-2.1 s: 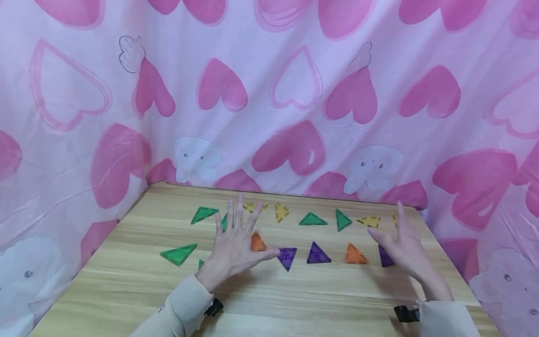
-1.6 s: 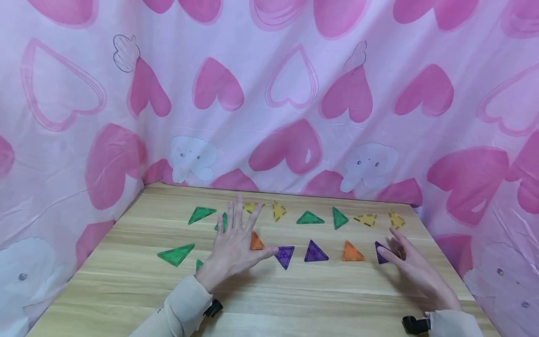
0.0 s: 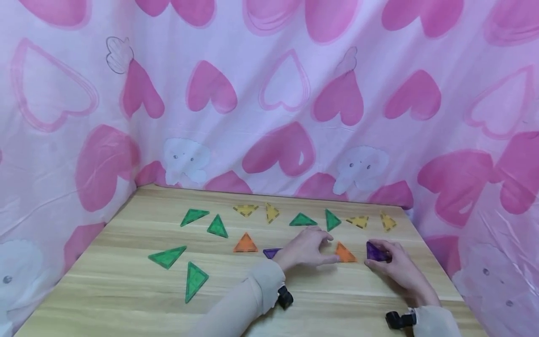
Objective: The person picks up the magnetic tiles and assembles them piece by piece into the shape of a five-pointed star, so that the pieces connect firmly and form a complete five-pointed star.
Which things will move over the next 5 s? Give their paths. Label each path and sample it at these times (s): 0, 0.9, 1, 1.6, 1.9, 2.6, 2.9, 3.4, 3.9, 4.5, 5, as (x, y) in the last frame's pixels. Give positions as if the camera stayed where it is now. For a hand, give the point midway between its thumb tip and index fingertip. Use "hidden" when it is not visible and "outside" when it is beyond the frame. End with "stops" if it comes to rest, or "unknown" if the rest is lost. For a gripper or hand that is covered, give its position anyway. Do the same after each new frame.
purple triangular magnetic tile: (376, 252) (374, 252) (375, 252) (372, 254) (370, 255) (364, 260) (361, 261) (362, 257) (361, 252) stops
left hand: (339, 251) (342, 257) (341, 258) (339, 260) (340, 258) (340, 257) (340, 257) (341, 250) (324, 243) (306, 259) (305, 262)
right hand: (370, 253) (370, 253) (370, 253) (367, 254) (363, 256) (357, 261) (354, 260) (356, 257) (355, 252) (352, 249) (352, 249)

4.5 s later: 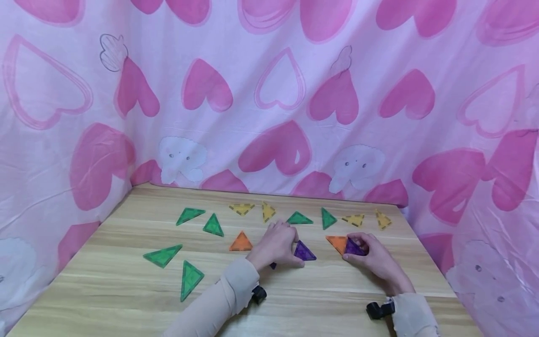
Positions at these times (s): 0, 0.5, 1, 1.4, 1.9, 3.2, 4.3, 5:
purple triangular magnetic tile: (354, 248) (353, 248) (353, 248) (353, 249) (352, 249) (343, 249) stops
purple triangular magnetic tile: (304, 252) (305, 252) (307, 252) (308, 252) (310, 252) (319, 248) stops
left hand: (301, 257) (300, 260) (302, 258) (303, 259) (305, 258) (315, 255) (295, 240) (264, 254)

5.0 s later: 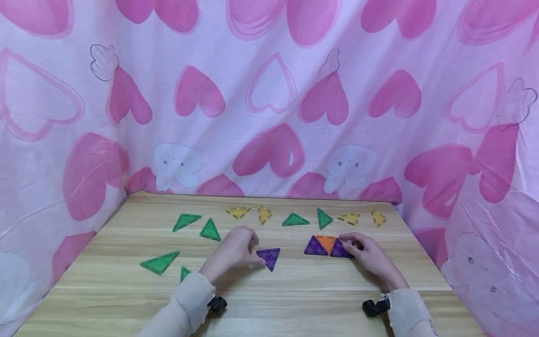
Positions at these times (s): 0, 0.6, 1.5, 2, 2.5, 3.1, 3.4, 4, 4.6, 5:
purple triangular magnetic tile: (269, 256) (269, 257) (288, 268) (303, 272) (319, 277) (327, 273) (331, 270) (339, 263) stops
left hand: (262, 256) (260, 261) (281, 270) (298, 275) (313, 280) (322, 276) (327, 273) (336, 267) (326, 257) (311, 248)

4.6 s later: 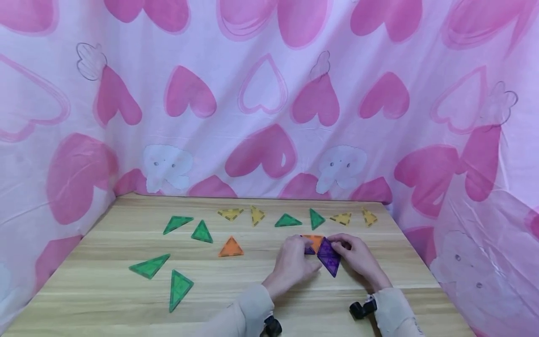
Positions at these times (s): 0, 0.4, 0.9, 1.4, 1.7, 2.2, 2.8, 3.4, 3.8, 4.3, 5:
purple triangular magnetic tile: (327, 249) (326, 248) (326, 249) (325, 248) (325, 248) (326, 248) (324, 248) (314, 248) (307, 248) (297, 250) (298, 252)
orange triangular magnetic tile: (314, 242) (314, 242) (314, 242) (313, 242) (313, 242) (314, 242) (312, 242) (300, 242) (294, 242) (285, 244) (285, 246)
purple triangular magnetic tile: (307, 250) (302, 247) (301, 247) (302, 247) (301, 247) (301, 247) (299, 247) (289, 248) (282, 247) (273, 249) (272, 252)
purple triangular magnetic tile: (330, 264) (331, 264) (330, 264) (330, 263) (331, 263) (330, 264) (329, 265) (318, 264) (310, 264) (302, 267) (301, 269)
orange triangular magnetic tile: (231, 248) (231, 248) (231, 248) (231, 248) (233, 248) (237, 253) (241, 257) (257, 264) (269, 266) (273, 266) (274, 270)
left hand: (319, 257) (303, 248) (274, 243) (237, 244) (232, 249) (230, 254) (235, 261) (253, 268) (265, 269) (270, 264) (268, 257)
right hand: (332, 243) (333, 243) (333, 243) (332, 243) (333, 243) (333, 243) (328, 248) (317, 248) (309, 247) (300, 249) (300, 251)

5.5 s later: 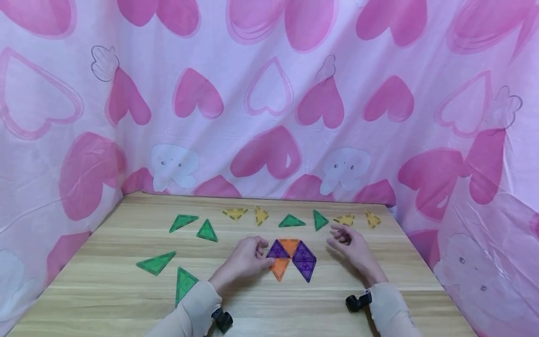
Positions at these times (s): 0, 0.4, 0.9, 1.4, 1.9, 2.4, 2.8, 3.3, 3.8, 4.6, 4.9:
left hand: (272, 256) (272, 256) (272, 256) (272, 254) (290, 235) (317, 223) (335, 224) (350, 225) (354, 222) (355, 222) (352, 225)
right hand: (331, 234) (362, 228) (389, 227) (384, 227) (382, 227) stops

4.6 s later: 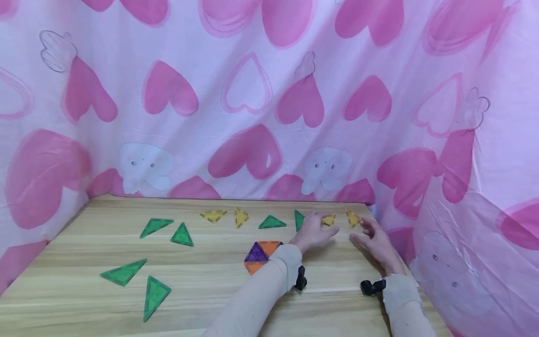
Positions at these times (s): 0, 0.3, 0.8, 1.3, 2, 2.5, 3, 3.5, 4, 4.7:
yellow triangular magnetic tile: (329, 220) (330, 219) (332, 225) (331, 229) (329, 232) (328, 231) (329, 232) (333, 229) (336, 226) (337, 227)
yellow triangular magnetic tile: (353, 219) (353, 219) (353, 219) (352, 219) (353, 225) (346, 230) (338, 233) (343, 231) stops
left hand: (335, 221) (332, 225) (331, 232) (329, 232) (328, 232) (327, 229) (329, 231) (330, 227) (312, 212) (277, 209)
right hand: (359, 227) (359, 227) (358, 230) (358, 228) (356, 233) (347, 234) (340, 236) (344, 234) (347, 232) (347, 231)

